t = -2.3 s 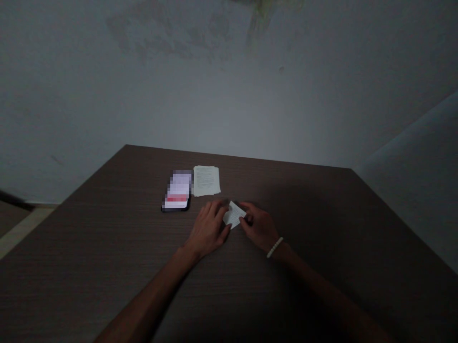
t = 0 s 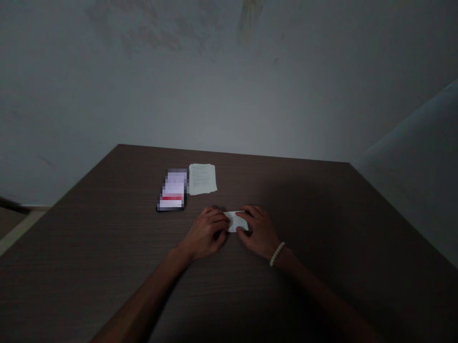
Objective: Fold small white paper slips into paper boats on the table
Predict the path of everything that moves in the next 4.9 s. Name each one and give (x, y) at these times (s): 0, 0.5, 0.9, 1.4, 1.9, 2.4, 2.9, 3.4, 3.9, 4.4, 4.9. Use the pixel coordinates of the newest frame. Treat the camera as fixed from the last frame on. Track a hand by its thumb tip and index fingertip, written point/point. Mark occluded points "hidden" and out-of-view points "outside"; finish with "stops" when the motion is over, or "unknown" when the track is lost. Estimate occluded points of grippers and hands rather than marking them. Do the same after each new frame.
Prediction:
left hand: (225, 232)/(230, 233) (227, 233)/(230, 236) (229, 230)/(230, 227) (225, 227)/(230, 221) (226, 229)/(233, 222) (226, 229)/(233, 222) (227, 229)/(233, 222) (226, 229)/(234, 221) (226, 231)/(238, 221) (223, 226)/(225, 223) (226, 224)/(222, 218)
right hand: (239, 229)/(235, 215) (240, 228)/(239, 210) (242, 221)/(240, 207) (241, 223)/(234, 221) (242, 225)/(234, 222) (242, 226)/(235, 223) (244, 226)/(242, 225) stops

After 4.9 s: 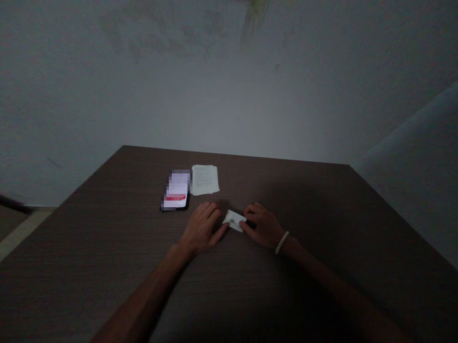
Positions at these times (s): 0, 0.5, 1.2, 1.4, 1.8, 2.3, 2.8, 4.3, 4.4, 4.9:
left hand: (228, 224)/(224, 219) (225, 230)/(230, 230) (223, 231)/(231, 230) (223, 232)/(231, 230) (223, 232)/(230, 230) (224, 233)/(231, 231) (224, 233)/(231, 231) (232, 225)/(230, 227) stops
right hand: (241, 223)/(244, 225) (242, 225)/(245, 231) (242, 233)/(237, 221) (241, 233)/(237, 221) (241, 233)/(237, 221) stops

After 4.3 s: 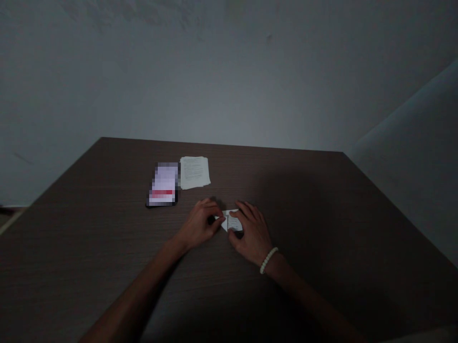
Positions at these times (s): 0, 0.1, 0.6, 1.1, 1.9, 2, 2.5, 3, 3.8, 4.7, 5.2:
right hand: (233, 230)/(230, 215) (233, 230)/(230, 215) (233, 230)/(230, 215) (233, 230)/(229, 215) (229, 227)/(229, 215) (229, 227)/(229, 216) (230, 230)/(230, 215) (231, 229)/(230, 215) (231, 230)/(230, 215) (232, 233)/(227, 231) (235, 237)/(223, 231)

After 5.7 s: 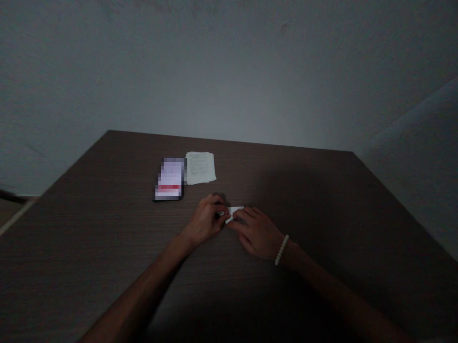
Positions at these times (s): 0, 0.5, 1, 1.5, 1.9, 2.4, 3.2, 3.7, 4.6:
left hand: (228, 215)/(229, 217) (227, 215)/(229, 216) (228, 215)/(228, 216) (229, 220)/(229, 216) (229, 222)/(230, 216) (222, 218)/(227, 215) (217, 214)/(224, 215) (213, 212)/(223, 215) (213, 212)/(222, 215)

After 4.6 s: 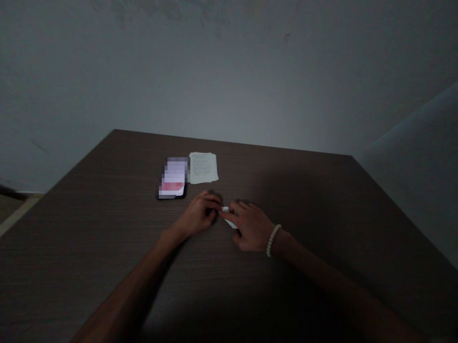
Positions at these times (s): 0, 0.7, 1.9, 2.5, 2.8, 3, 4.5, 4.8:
left hand: (215, 210)/(224, 213) (215, 210)/(224, 212) (226, 220)/(232, 220) (231, 222)/(228, 224) (231, 222)/(228, 225) (232, 222)/(228, 225) (232, 226)/(235, 224) (231, 225)/(236, 224)
right hand: (234, 234)/(223, 219) (244, 240)/(232, 232) (247, 224)/(240, 223) (245, 225)/(242, 225) (245, 225)/(242, 225) (244, 225)/(242, 225) (241, 222)/(240, 222) (240, 221)/(240, 221)

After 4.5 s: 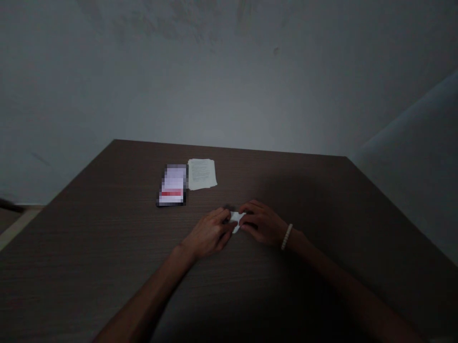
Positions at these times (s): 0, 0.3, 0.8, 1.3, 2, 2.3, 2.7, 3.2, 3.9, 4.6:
left hand: (233, 231)/(236, 229) (232, 230)/(236, 229) (231, 231)/(234, 231) (230, 233)/(230, 234) (229, 237)/(236, 231) (228, 238)/(236, 232) stops
right hand: (242, 227)/(241, 227) (241, 226)/(240, 226) (240, 223)/(241, 221) (239, 218)/(242, 219) (238, 218)/(241, 219) (238, 217)/(242, 218) (239, 217)/(241, 215) (240, 222)/(239, 221) (238, 223)/(239, 220) (238, 218)/(242, 219)

